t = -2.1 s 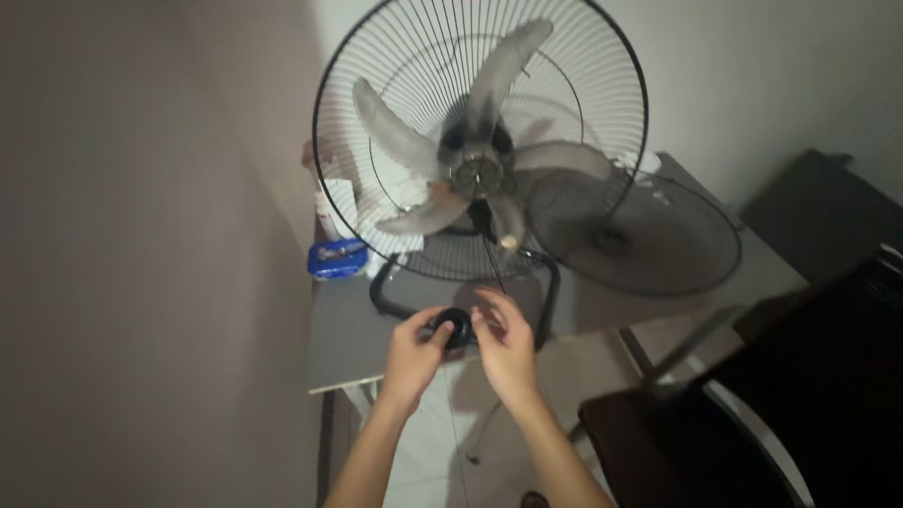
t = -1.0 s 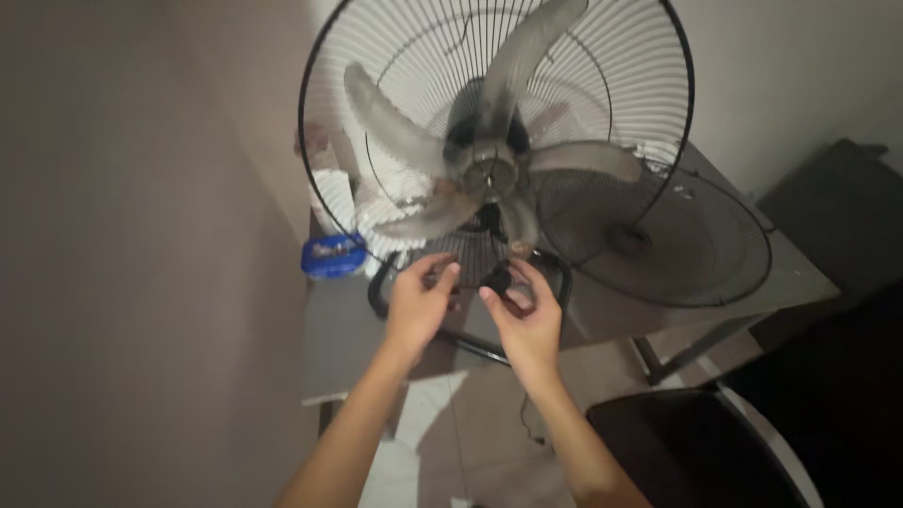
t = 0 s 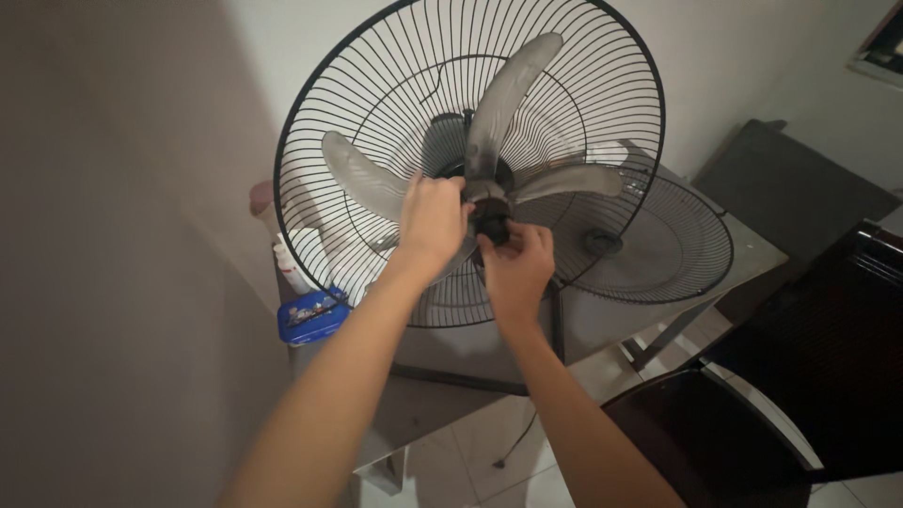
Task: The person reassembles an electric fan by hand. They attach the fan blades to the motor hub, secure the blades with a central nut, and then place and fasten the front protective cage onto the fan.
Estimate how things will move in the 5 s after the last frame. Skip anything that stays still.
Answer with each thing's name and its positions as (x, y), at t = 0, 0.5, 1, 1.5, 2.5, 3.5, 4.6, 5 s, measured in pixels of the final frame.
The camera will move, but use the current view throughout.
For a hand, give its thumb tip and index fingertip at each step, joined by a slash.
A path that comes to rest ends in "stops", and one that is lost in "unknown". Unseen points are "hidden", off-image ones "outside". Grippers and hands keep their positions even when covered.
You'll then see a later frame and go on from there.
right hand: (477, 238)/(502, 221) (473, 231)/(501, 220) (488, 212)/(501, 222) (484, 226)/(509, 213) (496, 214)/(506, 218) (499, 209)/(488, 220) (479, 227)/(497, 217) (494, 211)/(492, 227)

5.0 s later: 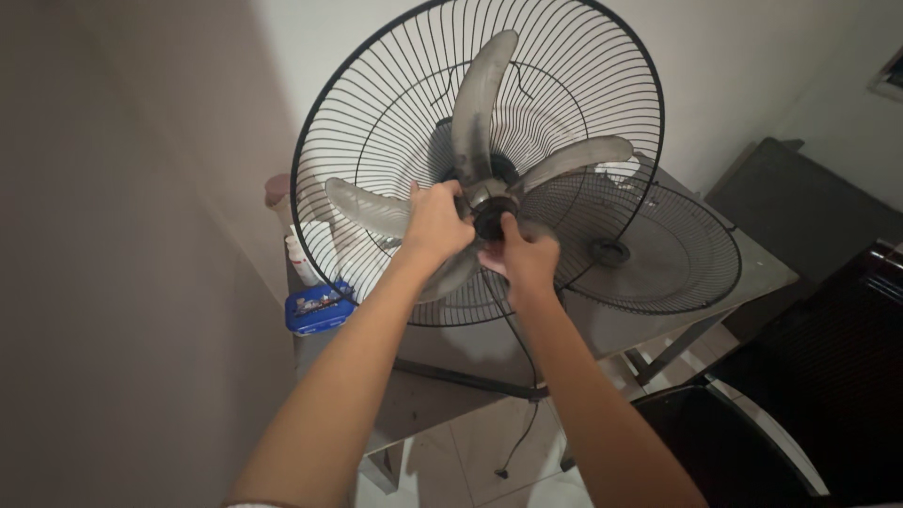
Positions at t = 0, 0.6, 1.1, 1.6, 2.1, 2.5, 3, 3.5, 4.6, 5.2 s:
black round blade nut: (494, 219) (493, 218) (492, 217) (492, 215) (494, 215) (498, 215) (494, 216) (518, 244) (479, 218) (473, 224)
left hand: (468, 221)/(463, 200) (469, 219)/(462, 198) (467, 216)/(460, 198) (468, 216)/(462, 198) (468, 216)/(464, 202) (471, 217)/(465, 201) (470, 217)/(467, 202) (472, 219)/(468, 203) (459, 234)/(460, 221) (448, 223)/(454, 218)
right hand: (503, 216)/(501, 233) (504, 213)/(503, 227) (487, 228)/(504, 237) (484, 234)/(504, 222) (485, 237)/(506, 219) (511, 211)/(501, 222) (483, 234)/(506, 215) (513, 252)/(530, 228) (491, 244)/(512, 218) (492, 235)/(498, 214)

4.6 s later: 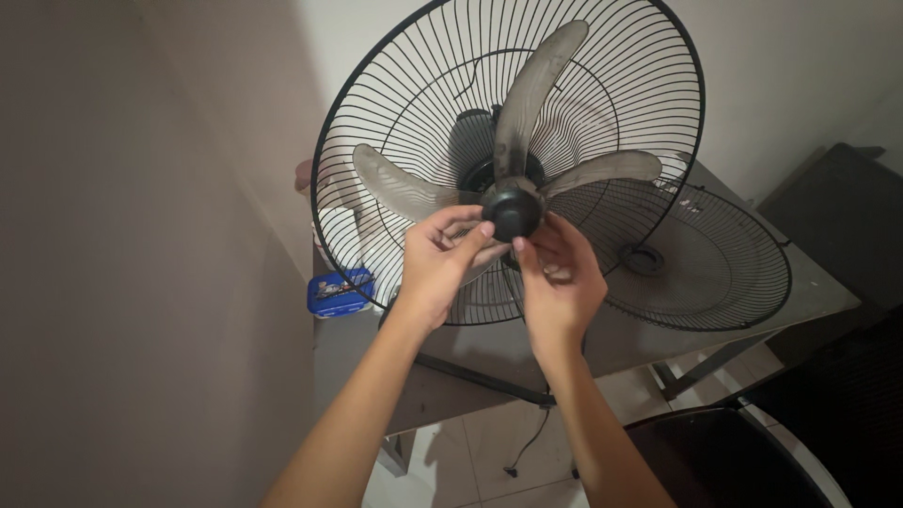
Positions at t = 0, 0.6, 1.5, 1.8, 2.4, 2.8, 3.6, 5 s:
black round blade nut: (512, 213) (505, 219) (530, 218) stops
left hand: (489, 228)/(491, 213) (479, 216)/(485, 210) (512, 234)/(507, 211) (516, 169)/(494, 135) (519, 175)/(509, 153) (516, 175)/(507, 153) stops
right hand: (522, 242)/(548, 216) (524, 232)/(533, 210) (534, 229)/(552, 218) (528, 228)/(546, 220) (524, 223)/(541, 220) (515, 229)/(532, 212) (512, 245)/(514, 224) (513, 234)/(536, 227)

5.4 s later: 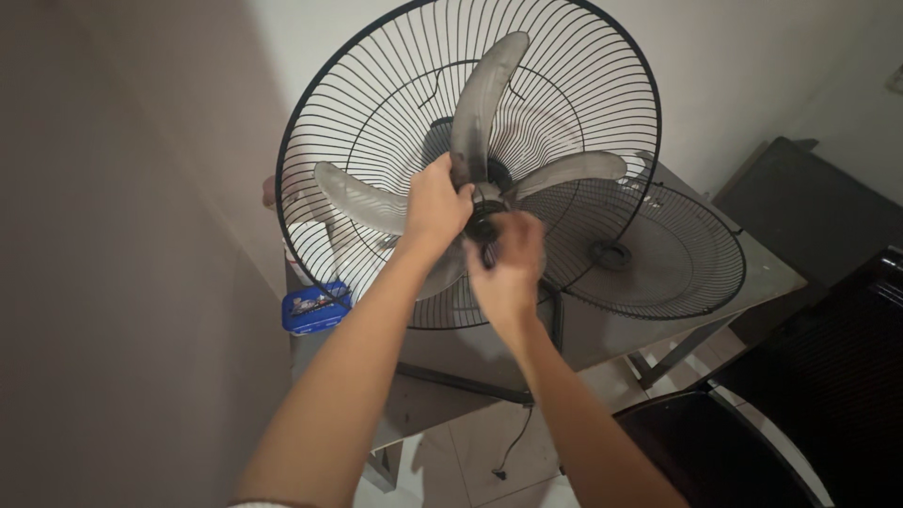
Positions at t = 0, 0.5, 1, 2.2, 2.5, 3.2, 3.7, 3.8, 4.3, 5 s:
right hand: (470, 249)/(489, 223) (474, 238)/(496, 221) (476, 238)/(500, 223) (473, 250)/(486, 229) (477, 240)/(493, 227) (478, 228)/(495, 238) (483, 221)/(477, 232) (478, 224)/(480, 237) (480, 225)/(462, 242) (482, 220)/(474, 222)

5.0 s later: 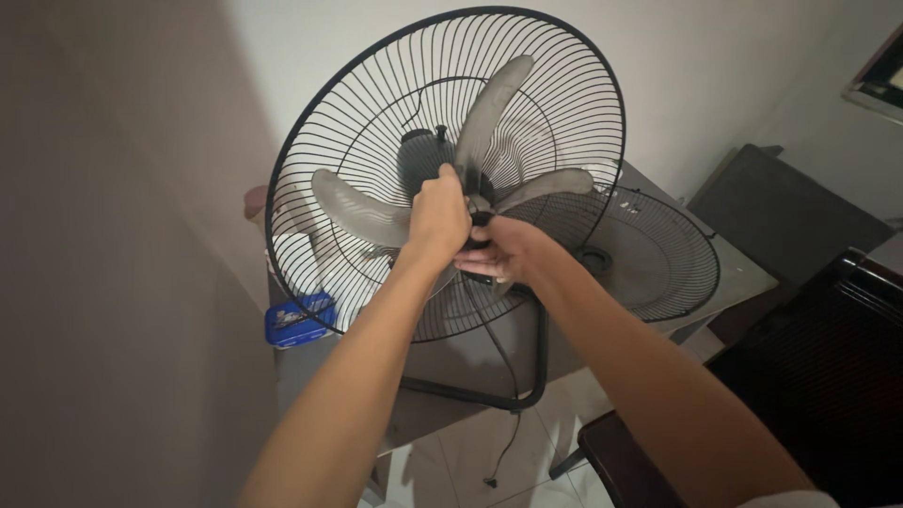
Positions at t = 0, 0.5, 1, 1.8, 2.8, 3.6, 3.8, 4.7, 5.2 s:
front wire fan cage: (614, 255) (614, 255) (614, 255) (614, 255) (614, 255) (614, 255) (611, 258) outside outside
left hand: (465, 197)/(449, 183) (458, 203)/(449, 186) (461, 200)/(446, 185) (568, 414)/(573, 395) (654, 443)/(644, 413) (615, 327)/(604, 315) (604, 312)/(594, 300) outside outside
right hand: (472, 230)/(464, 231) (464, 238)/(455, 251) (461, 237)/(468, 253) (675, 459)/(676, 443) (783, 477)/(786, 440) (648, 319)/(636, 331) (630, 332)/(624, 332) outside outside

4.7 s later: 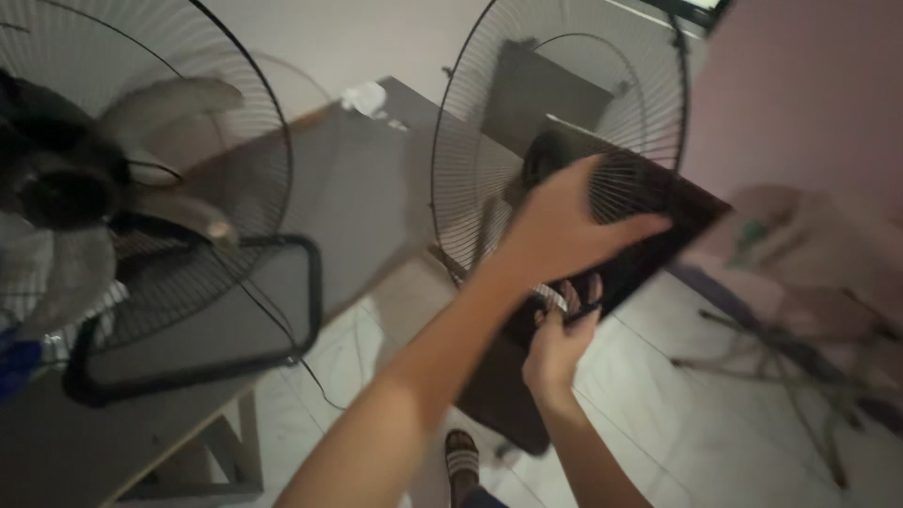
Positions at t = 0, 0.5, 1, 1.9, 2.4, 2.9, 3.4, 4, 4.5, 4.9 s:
front wire fan cage: (559, 155) (548, 366) (420, 487) (324, 500) (433, 490) (396, 501) (318, 430) (342, 474) (302, 447) (201, 317)
left hand: (630, 224)/(582, 162) (529, 303)/(541, 296) outside/(251, 506) outside (338, 505)/outside outside outside outside outside outside
right hand: (549, 302)/(582, 280) (577, 424)/(604, 402) (595, 436)/(571, 441) (458, 377)/(460, 391) outside/(361, 501) (546, 329)/(544, 306) (538, 337)/(512, 341) (439, 326)/(450, 343) (387, 255)/(394, 269) (275, 77)/(304, 108)

